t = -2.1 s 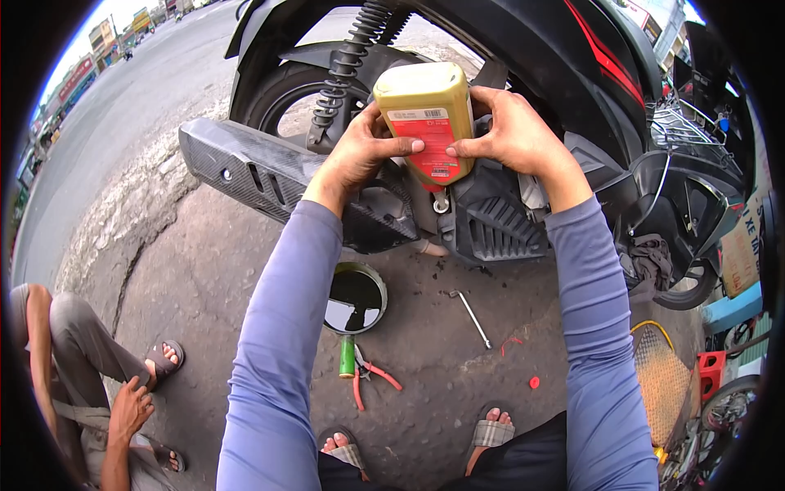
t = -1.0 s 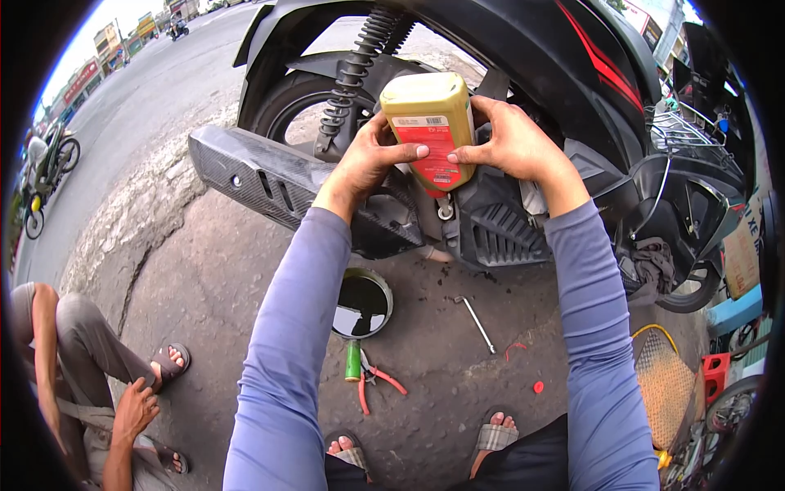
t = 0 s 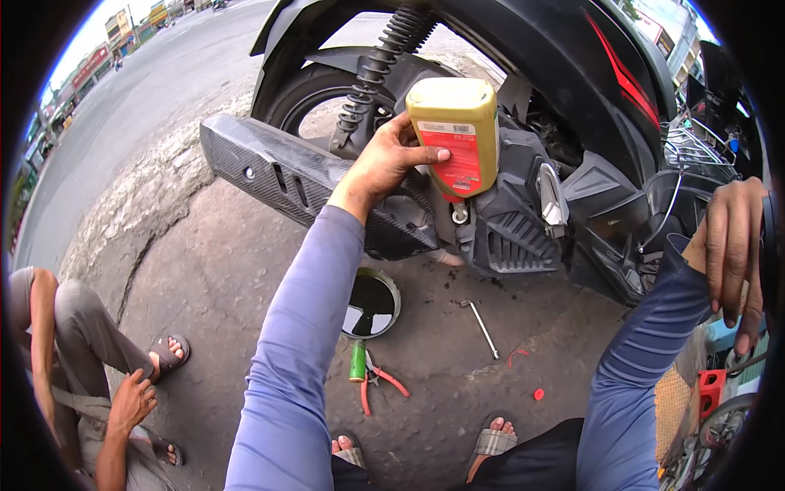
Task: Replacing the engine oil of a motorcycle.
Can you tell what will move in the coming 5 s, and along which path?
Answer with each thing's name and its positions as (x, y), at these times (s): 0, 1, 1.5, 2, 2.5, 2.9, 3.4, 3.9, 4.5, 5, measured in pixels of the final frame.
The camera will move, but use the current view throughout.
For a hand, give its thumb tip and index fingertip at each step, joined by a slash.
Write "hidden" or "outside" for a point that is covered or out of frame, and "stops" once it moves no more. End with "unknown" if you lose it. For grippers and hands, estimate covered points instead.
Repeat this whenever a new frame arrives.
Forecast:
yellow oil bottle with red label: (455, 137) (455, 130) (452, 133) (450, 137) (452, 136) (451, 136) (445, 158) (456, 267) (436, 387) (428, 407)
left hand: (448, 155)/(438, 113) (390, 105)/(424, 97) (386, 103)/(429, 100) (356, 90)/(426, 96) (356, 90)/(425, 96) (361, 89)/(428, 98) (390, 127)/(413, 155) (427, 220)/(457, 252) (436, 391)/(431, 362) (449, 395)/(448, 384)

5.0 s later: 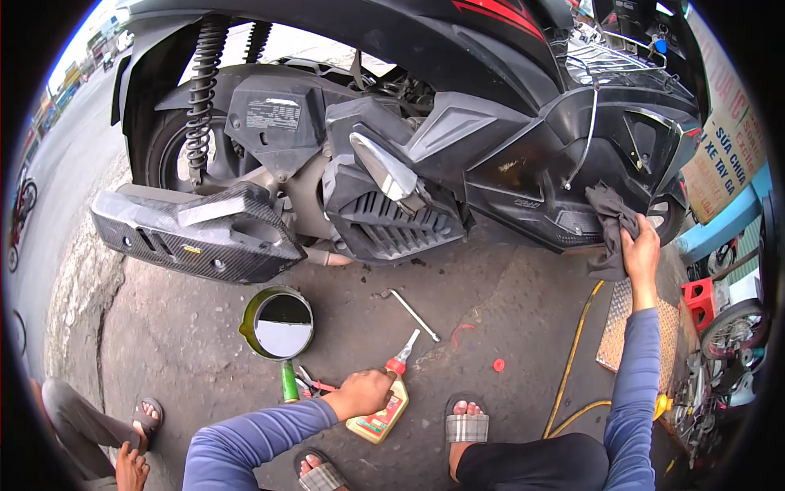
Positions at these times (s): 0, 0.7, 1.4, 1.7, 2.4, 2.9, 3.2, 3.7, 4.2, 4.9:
dark grey rag: (612, 227) (435, 366) (434, 404) (438, 384) (443, 369) (437, 373) (442, 371) (434, 369) (434, 365) (417, 349)
black oil dipstick cap: hidden hidden (414, 329) (465, 318) (461, 323) (450, 339) (450, 333) (449, 321) (457, 344) (465, 297)
left hand: (392, 394)/(389, 382) (501, 385)/(504, 368) (464, 365)/(466, 367) (426, 379)/(442, 378) (437, 347)/(442, 336) (432, 341)/(443, 335) (436, 330)/(441, 323) (441, 344)/(448, 336) (444, 335)/(452, 342) (395, 333)/(409, 318)
right hand: (621, 231)/(632, 220) (354, 408)/(362, 401) (425, 337)/(432, 339) (476, 324)/(475, 331) (468, 338)/(470, 330) (447, 341)/(449, 350) (445, 347)/(456, 351) (467, 326)/(471, 346) (460, 341)/(469, 360) (476, 303)/(476, 326)

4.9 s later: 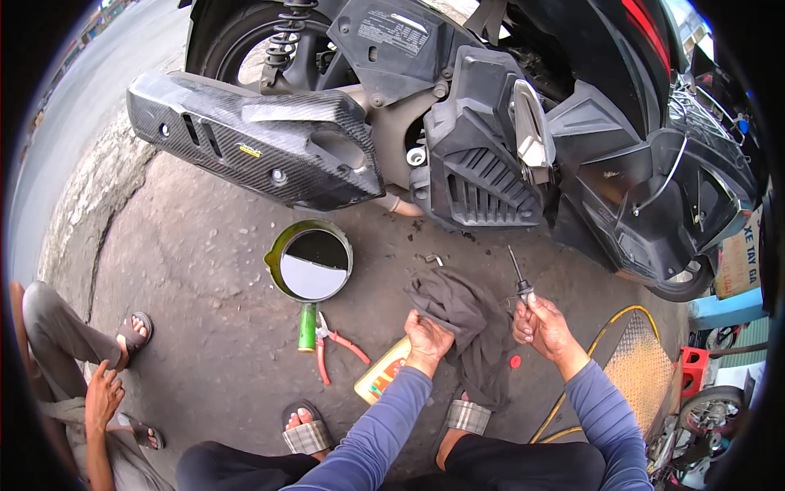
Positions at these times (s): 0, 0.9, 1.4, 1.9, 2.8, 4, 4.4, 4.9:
dark grey rag: (464, 324) (474, 309) (457, 331) (471, 320) (486, 327) (491, 304) (476, 304) (491, 324)
black oil dipstick cap: (522, 285) (488, 343) (515, 331) (520, 327) (528, 319) (509, 311) (506, 282) (507, 296)
left hand: (437, 301)/(453, 290) (456, 285)/(471, 278) (449, 304)/(460, 295) (500, 315)/(500, 309) (515, 313)/(531, 326) (504, 287)/(508, 305) (494, 314)/(497, 308) (480, 271)/(493, 285)
right hand: (531, 294)/(524, 317) (489, 357)/(503, 362) (517, 345)/(522, 355) (504, 340)/(513, 345) (532, 313)/(532, 337) (508, 304)/(508, 308) (518, 282)/(517, 282) (533, 291)/(533, 292)

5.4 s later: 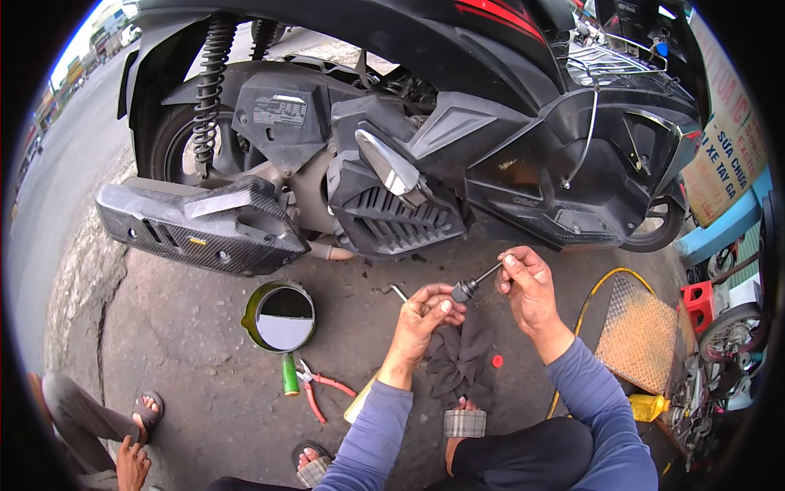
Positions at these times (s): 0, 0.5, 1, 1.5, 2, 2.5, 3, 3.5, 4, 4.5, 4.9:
dark grey rag: (460, 358) (460, 358) (460, 358) (447, 353) (559, 328) stops
black oil dipstick cap: (467, 287) (250, 194) (327, 200) (330, 203) hidden hidden hidden hidden hidden hidden hidden
red-handled pliers: (314, 384) (314, 384) (314, 384) (314, 384) (314, 384) (314, 384) (346, 385) (386, 383) (432, 379) (438, 378) (431, 380)
left hand: (454, 304)/(454, 291) (232, 199)/(227, 192) (314, 183)/(316, 175) (316, 181)/(314, 179) (330, 209)/(323, 204) (324, 212)/(321, 192) (335, 210)/(329, 193) (329, 196)/(333, 186) (328, 205)/(329, 187) (331, 197)/(324, 182) (315, 210)/(319, 192)
right hand: (510, 259)/(505, 259) (467, 354)/(468, 336) (478, 360)/(478, 338) (467, 360)/(467, 318) (575, 297)/(572, 298) (518, 306)/(524, 295) (346, 389)/(347, 383) (332, 407)/(345, 411) (470, 379)/(454, 372) (463, 391)/(457, 389) (454, 390)/(455, 380)

